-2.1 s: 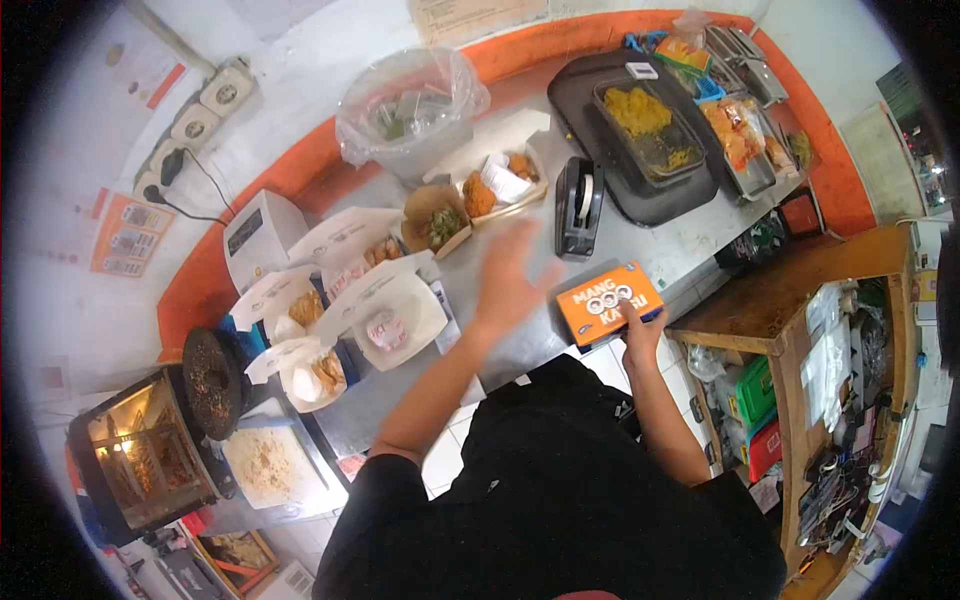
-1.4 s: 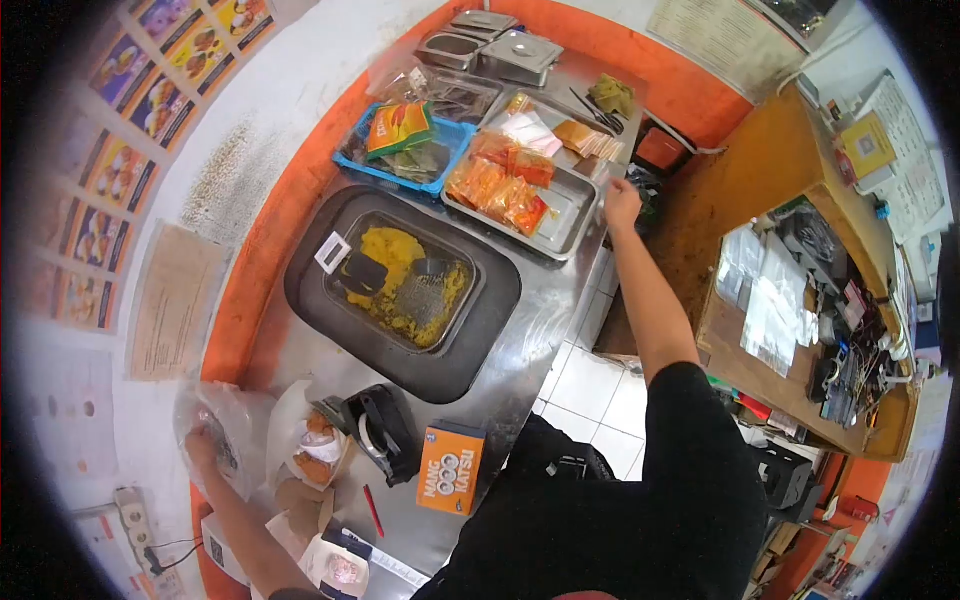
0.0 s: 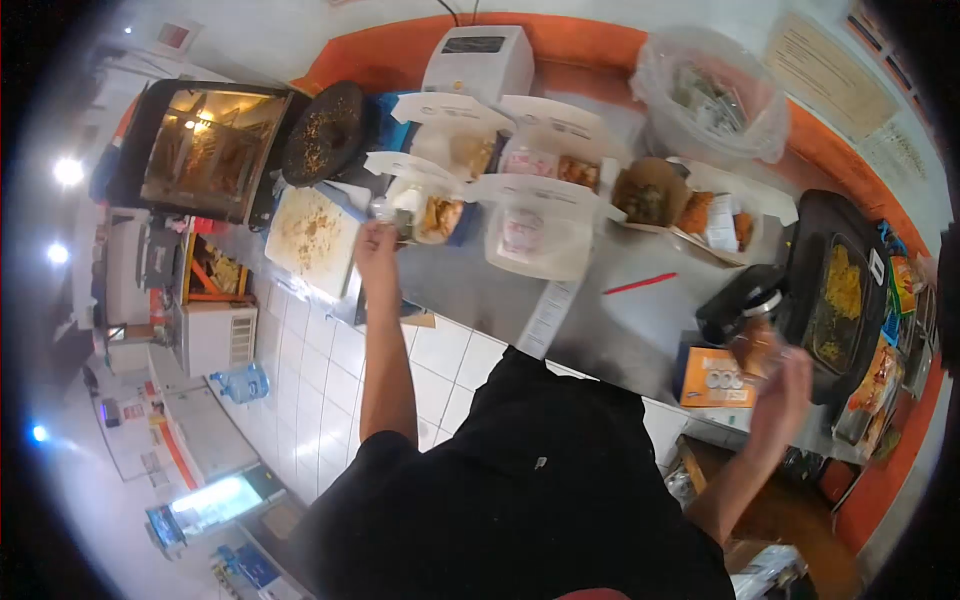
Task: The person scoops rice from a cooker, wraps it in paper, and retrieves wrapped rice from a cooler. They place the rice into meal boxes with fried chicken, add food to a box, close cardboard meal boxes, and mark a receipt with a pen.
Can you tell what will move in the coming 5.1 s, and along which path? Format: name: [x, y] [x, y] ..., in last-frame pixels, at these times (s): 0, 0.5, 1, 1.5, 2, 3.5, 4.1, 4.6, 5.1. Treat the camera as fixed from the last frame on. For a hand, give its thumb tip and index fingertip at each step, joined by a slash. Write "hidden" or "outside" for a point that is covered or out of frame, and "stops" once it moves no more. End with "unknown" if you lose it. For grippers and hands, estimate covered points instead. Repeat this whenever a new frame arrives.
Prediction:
orange meal box with chicken and white-wrapped rice: [420, 213] [429, 212] [422, 264] [477, 324] [619, 348] [615, 333] [625, 343] [634, 347] [639, 350]
black mesh food cover: [834, 294] [834, 294] [834, 294] [834, 294] [834, 294] [850, 294] [915, 230] [899, 208] [899, 208]
dark serving scoop: [840, 329] [840, 329] [840, 329] [840, 329] [840, 329] [840, 329] [840, 329] [842, 328] [859, 300]
clear packet of green sauce: [394, 217] [633, 340] stops
clear packet of brown sauce: [754, 348] [415, 213] hidden hidden hidden hidden hidden hidden hidden
left hand: [393, 227]/[387, 221] [391, 226]/[387, 203] [386, 287]/[388, 274] [427, 336]/[443, 300] [574, 350]/[572, 319] [618, 316]/[620, 310] [593, 352]/[583, 322] [598, 361]/[591, 332] [603, 362]/[601, 337]
right hand: [790, 366]/[790, 350] [457, 245]/[457, 239] [465, 305]/[478, 294] [502, 344]/[517, 338] [798, 402]/[792, 395] [841, 378]/[834, 379] unknown

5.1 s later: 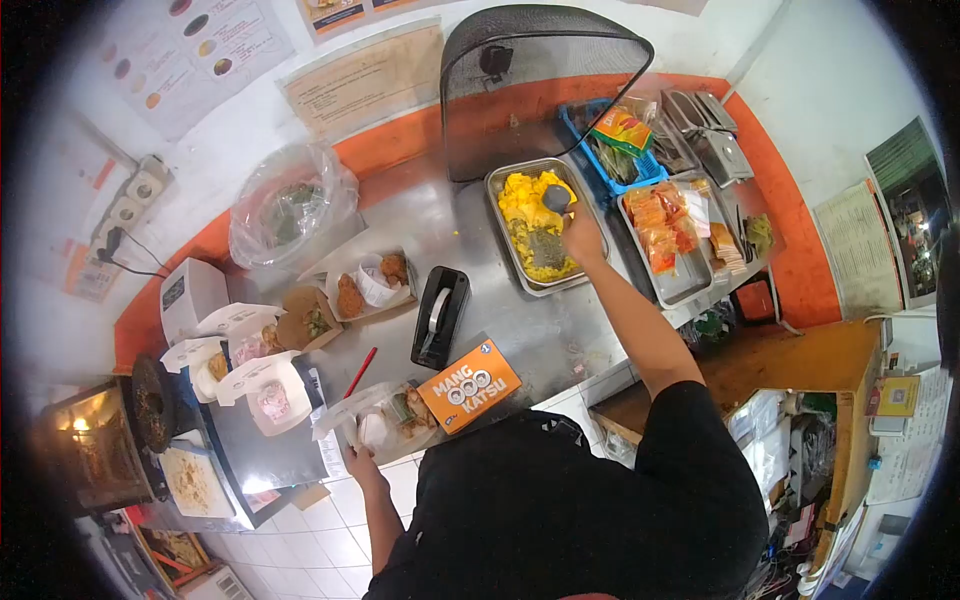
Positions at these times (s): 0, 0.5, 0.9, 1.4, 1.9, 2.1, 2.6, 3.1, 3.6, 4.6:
orange meal box with chicken and white-wrapped rice: [389, 421] [386, 423] [388, 421] [392, 420] [390, 422] [383, 424] [374, 432] [367, 435] [370, 430] [369, 441]
dark serving scoop: [557, 199] [541, 221] [544, 218] [545, 224] [382, 405] [374, 407] [529, 234] [528, 273] hidden hidden
left hand: [369, 450]/[359, 434] [369, 450]/[361, 435] [367, 452]/[355, 436] [363, 447]/[359, 443] [354, 447]/[357, 442] [347, 451]/[326, 446] [334, 448]/[327, 439] [342, 471]/[338, 466] [358, 456]/[351, 454] [367, 472]/[341, 447]
right hand: [568, 220]/[570, 214] [549, 241]/[550, 234] [549, 226]/[556, 233] [575, 229]/[576, 232] [402, 410]/[405, 402] [403, 410]/[404, 400] [548, 263]/[549, 252] [392, 401]/[381, 390] [396, 407]/[395, 397] [408, 453]/[381, 410]

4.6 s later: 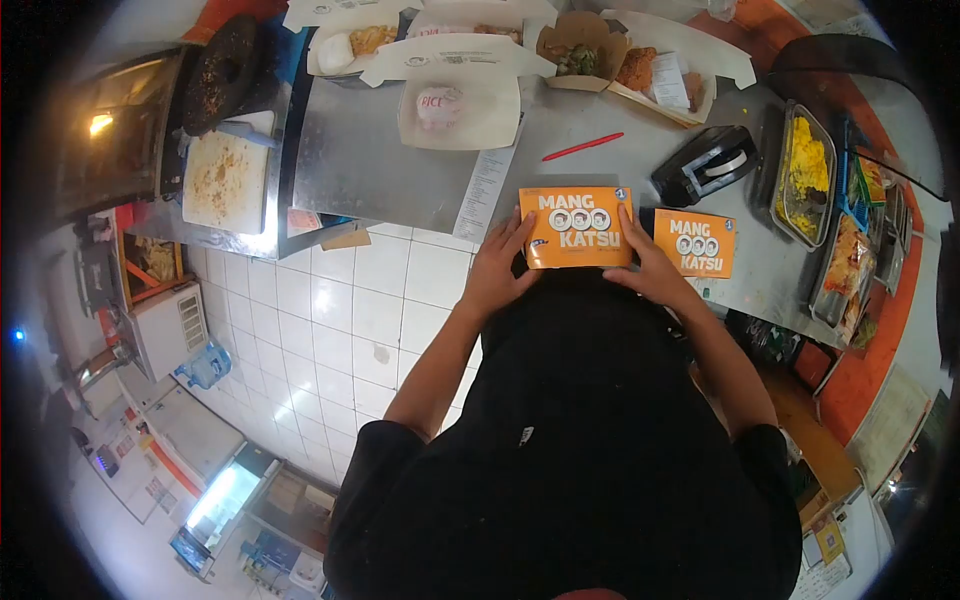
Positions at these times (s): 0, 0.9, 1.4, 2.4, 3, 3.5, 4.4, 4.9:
orange meal box with chicken and white-wrapped rice: [576, 228] [575, 223] [582, 215] [582, 216] [585, 215] [584, 205] [681, 227] [712, 251]
left hand: [536, 260]/[534, 214] [542, 268]/[543, 238] [583, 252]/[592, 201] [580, 244]/[591, 199] [582, 245]/[591, 199] [582, 245]/[589, 189] [663, 281]/[661, 194] [693, 291]/[731, 238]
right hand: [612, 270]/[623, 206] [615, 259]/[613, 220] [632, 241]/[631, 214] [719, 193]/[717, 192] [680, 199]/[681, 194] [622, 208]/[622, 206] [672, 253]/[730, 239] [701, 286]/[727, 271]

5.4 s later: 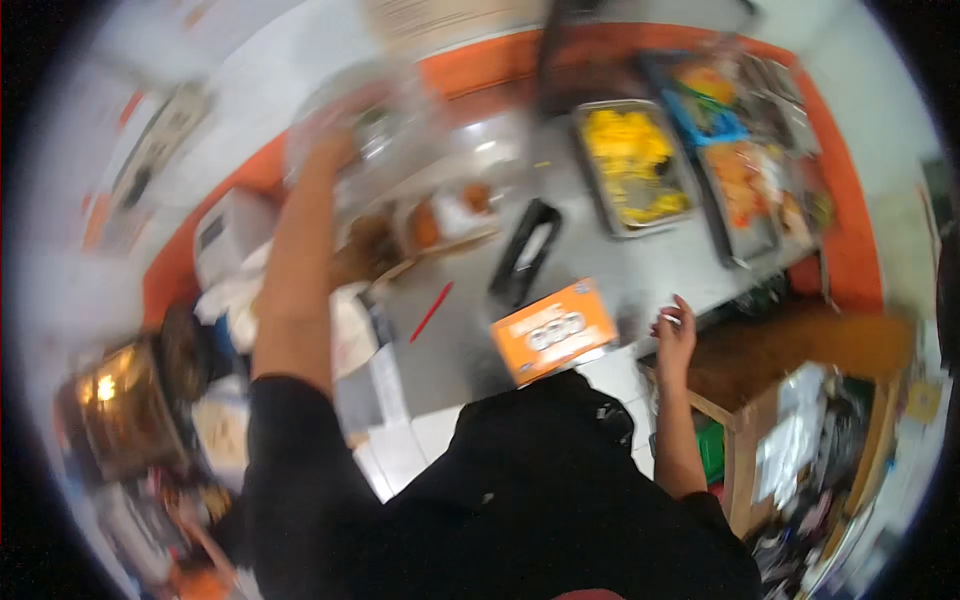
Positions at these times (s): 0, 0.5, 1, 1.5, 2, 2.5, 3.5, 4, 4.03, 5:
orange meal box with chicken and pink-labelled rice: [307, 277] [307, 277] [307, 277] [307, 277] [307, 277] [297, 285] [330, 239] [340, 228] [338, 228] [243, 237]
clear packet of green sauce: [370, 132] [350, 123] [275, 242] [281, 260] [284, 270] stops
small orange and green sachet: hidden hidden hidden hidden [542, 192] [296, 279] stops
left hand: [351, 144]/[346, 138] [328, 109]/[323, 99] [249, 275]/[239, 252] [259, 285]/[245, 283] [232, 297]/[224, 284] [246, 282]/[240, 270] [292, 261]/[290, 257] [299, 254]/[286, 248] [297, 255]/[287, 249] [204, 273]/[198, 264]
right hand: [659, 319]/[673, 296] [753, 185]/[753, 177] [706, 102]/[710, 97] [734, 101]/[741, 108] [557, 179]/[555, 167] [306, 246]/[305, 226] [334, 211]/[342, 202] [351, 204]/[360, 195] [348, 203]/[356, 197] [255, 210]/[257, 198]

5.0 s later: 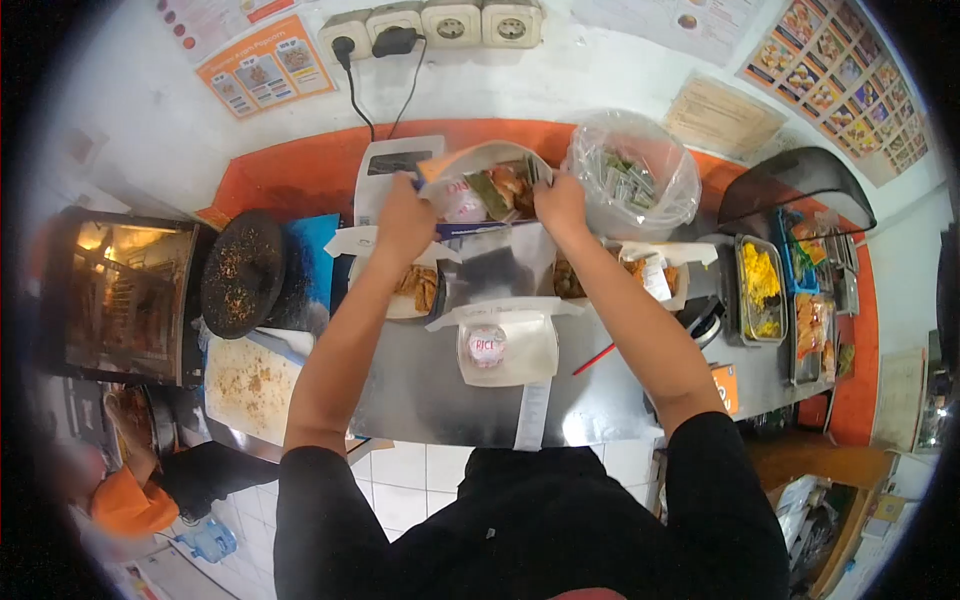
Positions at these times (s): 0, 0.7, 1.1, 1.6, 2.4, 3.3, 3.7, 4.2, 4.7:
orange meal box with chicken and pink-labelled rice: [483, 195] [599, 410] [598, 412] [595, 412] [597, 417] [610, 408] [621, 404] stops
left hand: [429, 203]/[418, 188] [566, 419]/[556, 405] [559, 422]/[564, 398] [571, 419]/[564, 408] [564, 432]/[579, 404] [608, 439]/[625, 402] [614, 436]/[628, 401] stops
right hand: [541, 183]/[538, 171] [640, 417]/[646, 396] [642, 423]/[650, 402] [635, 421]/[638, 420] [621, 452]/[641, 412] [634, 437]/[640, 414] [684, 409]/[690, 393] [694, 343]/[695, 349] [657, 365]/[655, 367]

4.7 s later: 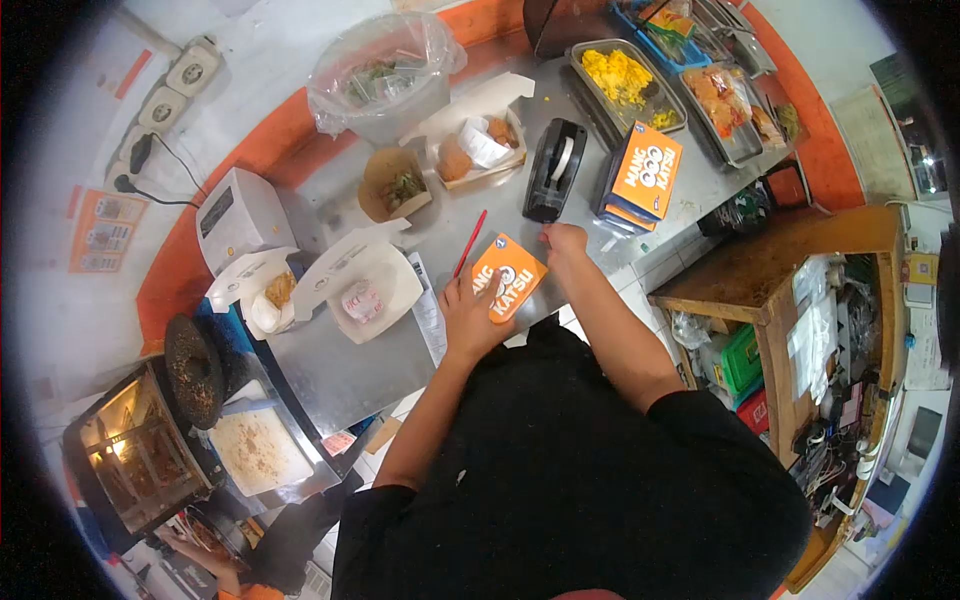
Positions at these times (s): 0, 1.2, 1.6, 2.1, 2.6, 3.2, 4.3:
orange meal box with chicken and pink-labelled rice: [502, 277] [661, 170] stops
red pen: [471, 242] [471, 242] [471, 242] [484, 260] [465, 336] [471, 350] [493, 336]
left hand: [509, 315]/[502, 274] [652, 224]/[638, 171] [449, 356]/[447, 344] [434, 368]/[427, 350] [435, 370]/[417, 337] stops
right hand: [543, 221]/[544, 223] [684, 166]/[683, 167] [584, 227]/[580, 231] [470, 276]/[475, 279] [445, 342]/[445, 336] [455, 353]/[450, 346] [466, 341]/[467, 336]

